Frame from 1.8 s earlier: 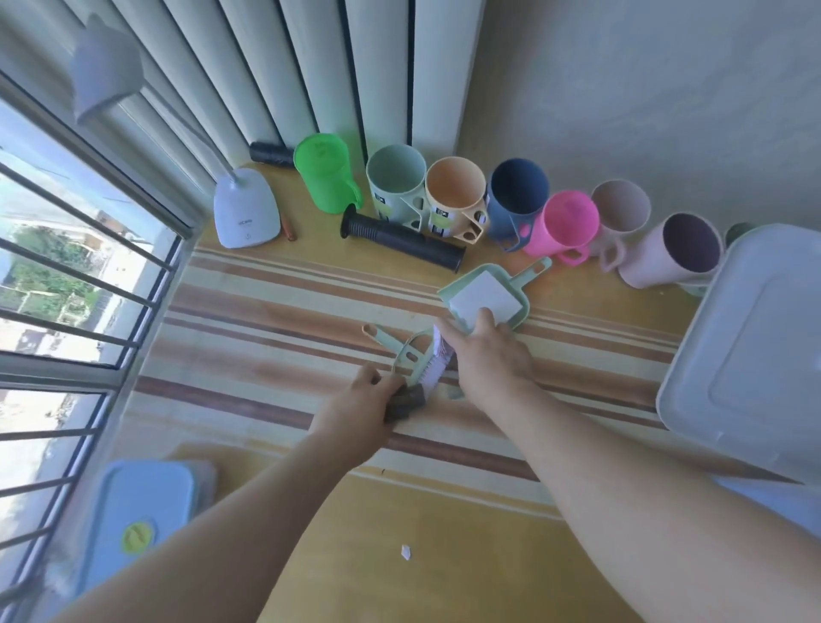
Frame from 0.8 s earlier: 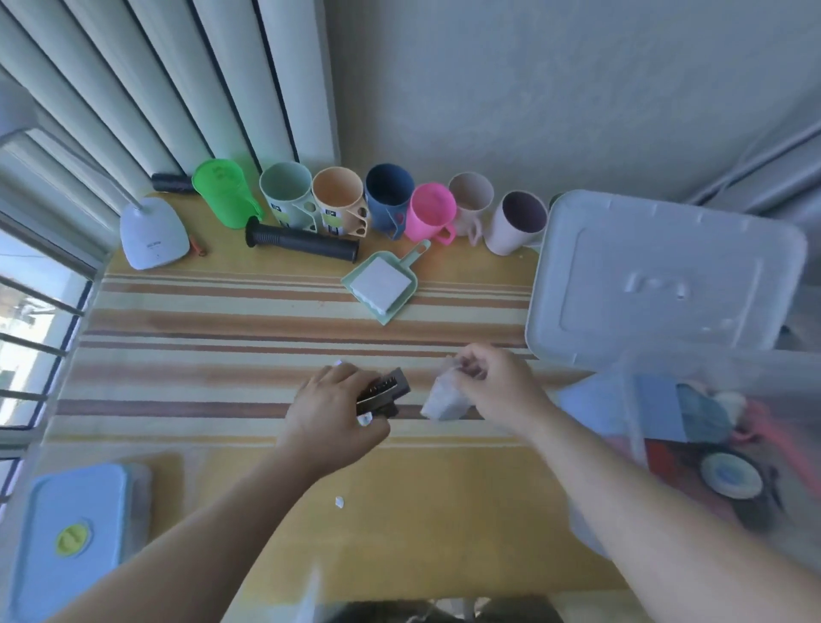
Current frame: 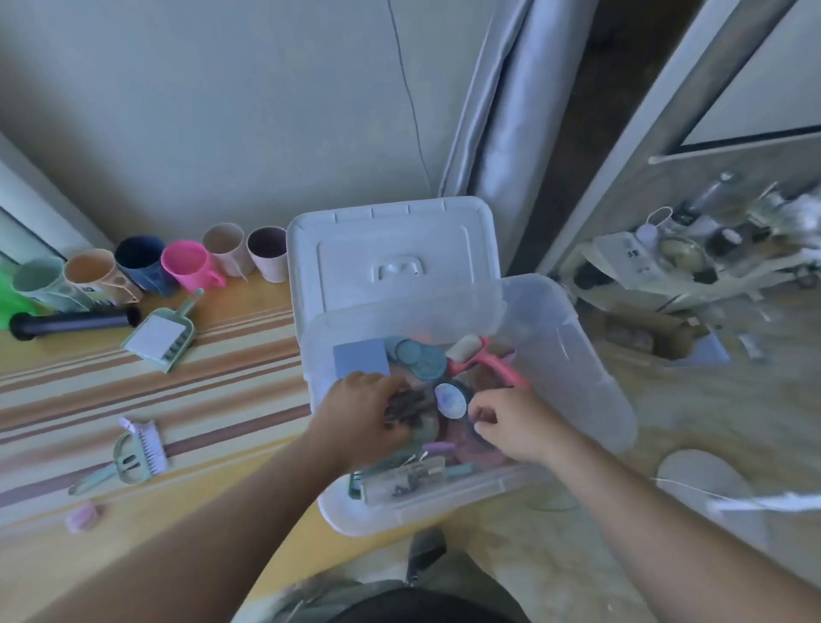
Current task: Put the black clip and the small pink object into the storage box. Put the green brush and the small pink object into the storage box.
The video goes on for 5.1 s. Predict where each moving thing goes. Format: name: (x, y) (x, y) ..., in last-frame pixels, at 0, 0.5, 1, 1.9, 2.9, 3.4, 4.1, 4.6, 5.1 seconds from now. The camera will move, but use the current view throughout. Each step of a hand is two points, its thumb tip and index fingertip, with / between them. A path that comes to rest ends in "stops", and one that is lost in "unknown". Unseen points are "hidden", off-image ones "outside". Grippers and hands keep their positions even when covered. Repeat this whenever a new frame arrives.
black clip: (409, 405) (447, 425) (496, 404) hidden hidden hidden hidden hidden hidden
small green brush: (131, 457) (131, 457) (131, 457) (131, 457) (131, 457) (131, 457) (135, 458) (154, 440) (361, 352)
small pink cap: (82, 518) (82, 518) (82, 518) (82, 518) (73, 481) (68, 461) (141, 439) (185, 389) (443, 448)
small lilac clip: (128, 424) (128, 424) (128, 424) (128, 424) (128, 420) (116, 443) (152, 426) (199, 376) (448, 433)
left hand: (410, 425)/(409, 392) (465, 439)/(444, 415) (478, 406)/(471, 387) (346, 406)/(338, 368) (74, 530)/(84, 516) (70, 476)/(58, 437) (121, 482)/(104, 444) (120, 465)/(121, 456) (327, 379)/(324, 368)
right hand: (480, 425)/(473, 426) (474, 415)/(461, 391) (497, 419)/(487, 403) (382, 391)/(373, 344) (131, 447)/(118, 437) (102, 462)/(98, 446) (140, 434)/(149, 434) (188, 386)/(184, 386) (438, 449)/(444, 439)

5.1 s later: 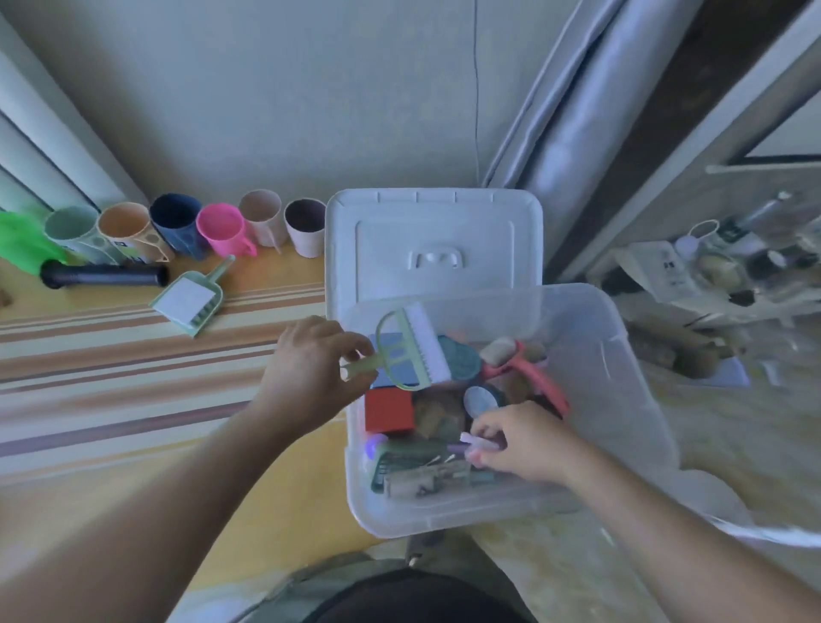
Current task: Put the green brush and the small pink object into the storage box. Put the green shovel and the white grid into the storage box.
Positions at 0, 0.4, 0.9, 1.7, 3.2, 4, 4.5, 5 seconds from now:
small green brush: (404, 349) (452, 440) (459, 445) hidden (463, 444) stops
green dustpan shovel: (191, 299) (191, 299) (191, 299) (191, 299) (286, 311) (518, 383) (534, 439) (531, 454)
white grid pad: (183, 301) (183, 301) (183, 301) (183, 301) (210, 308) (479, 373) (466, 407) (428, 378)
left hand: (367, 374)/(365, 362) (437, 437)/(439, 424) (464, 455)/(445, 432) (199, 349)/(171, 304) (154, 279)/(188, 275) (483, 413)/(469, 334) (474, 441)/(460, 371) (429, 410)/(419, 344)
right hand: (470, 457)/(476, 447) (511, 459)/(498, 435) (502, 441)/(485, 416) (264, 347)/(248, 313) (320, 319)/(323, 304) (557, 397)/(567, 388) (592, 435)/(578, 419) (450, 419)/(434, 341)

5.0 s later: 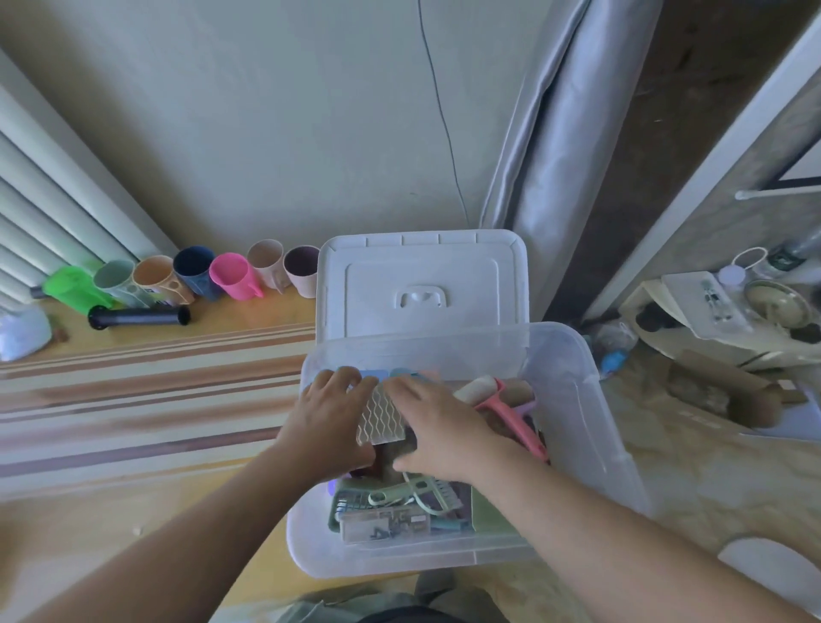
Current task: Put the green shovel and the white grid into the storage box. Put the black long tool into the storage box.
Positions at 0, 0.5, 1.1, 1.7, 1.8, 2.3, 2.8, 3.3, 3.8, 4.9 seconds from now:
white grid pad: (380, 416) (359, 385) hidden hidden hidden hidden (356, 384) stops
long black tube tool: (139, 316) (139, 316) (139, 316) (129, 328) (123, 339) (126, 382) (271, 388) (470, 469) (482, 505) hidden
left hand: (371, 448)/(372, 383) (338, 416)/(352, 390) (142, 368)/(143, 334) (90, 364)/(89, 329) (88, 364)/(83, 325) (107, 411)/(110, 390) (233, 413)/(236, 373) (410, 476)/(417, 436) (438, 526)/(430, 498) outside
right hand: (392, 459)/(382, 379) (360, 409)/(366, 369) (192, 359)/(195, 325) (154, 337)/(167, 321) (158, 348)/(169, 331) (148, 392)/(157, 370) (321, 411)/(345, 364) (522, 502)/(523, 464) (531, 525)/(525, 485) outside

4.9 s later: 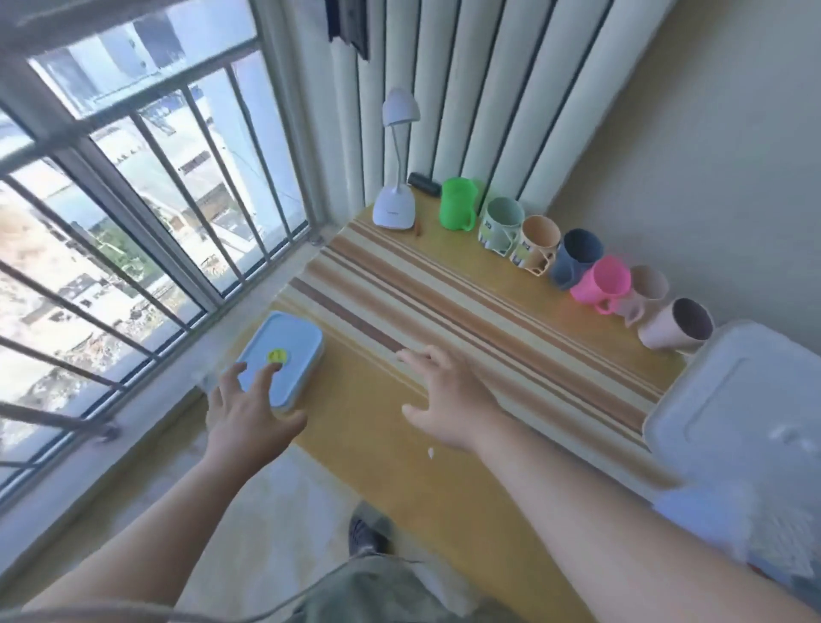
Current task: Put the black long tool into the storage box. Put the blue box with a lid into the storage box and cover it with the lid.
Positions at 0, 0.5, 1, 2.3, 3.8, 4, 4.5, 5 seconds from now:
blue lidded box: (280, 358) (285, 360) (323, 389) outside outside outside outside hidden
white storage box lid: (757, 424) (757, 424) (757, 424) (757, 424) (739, 433) (722, 435) (730, 441) (795, 554)
left hand: (303, 416)/(278, 367) (297, 400)/(264, 343) (292, 423)/(301, 349) outside (746, 411)/(726, 367) (737, 408)/(705, 381) (740, 364)/(713, 386) outside
right hand: (405, 401)/(398, 352) (323, 367)/(303, 322) (346, 416)/(319, 340) outside outside outside outside outside

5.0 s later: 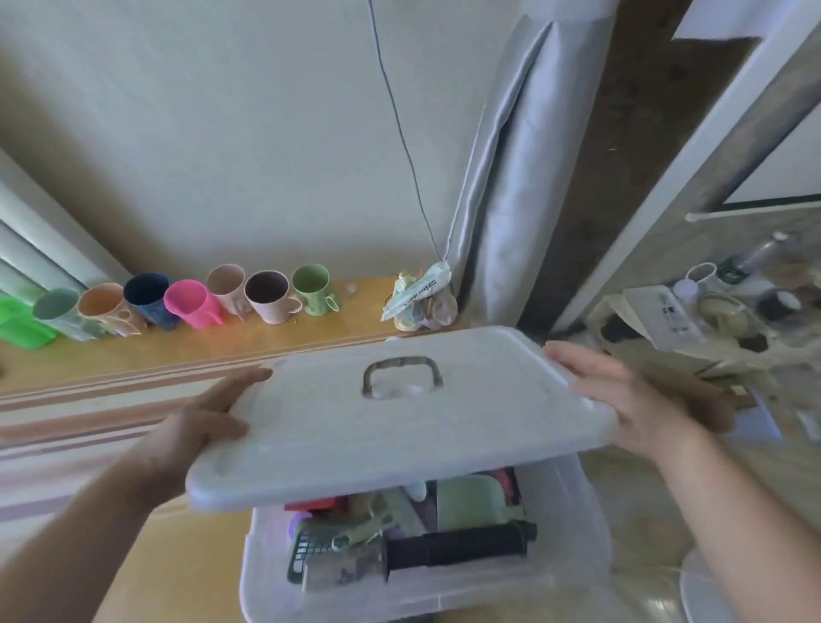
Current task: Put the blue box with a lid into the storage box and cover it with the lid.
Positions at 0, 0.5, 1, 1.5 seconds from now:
white storage box lid: (402, 409) (416, 493) (415, 468) (351, 416)
clear plastic storage box: (423, 540) (423, 540) (424, 509) (354, 455)
left hand: (245, 439)/(274, 381) (283, 505)/(248, 462) (275, 474)/(266, 442) (217, 426)/(192, 399)
right hand: (562, 389)/(539, 363) (573, 517)/(578, 456) (567, 465)/(583, 434) (492, 410)/(499, 386)

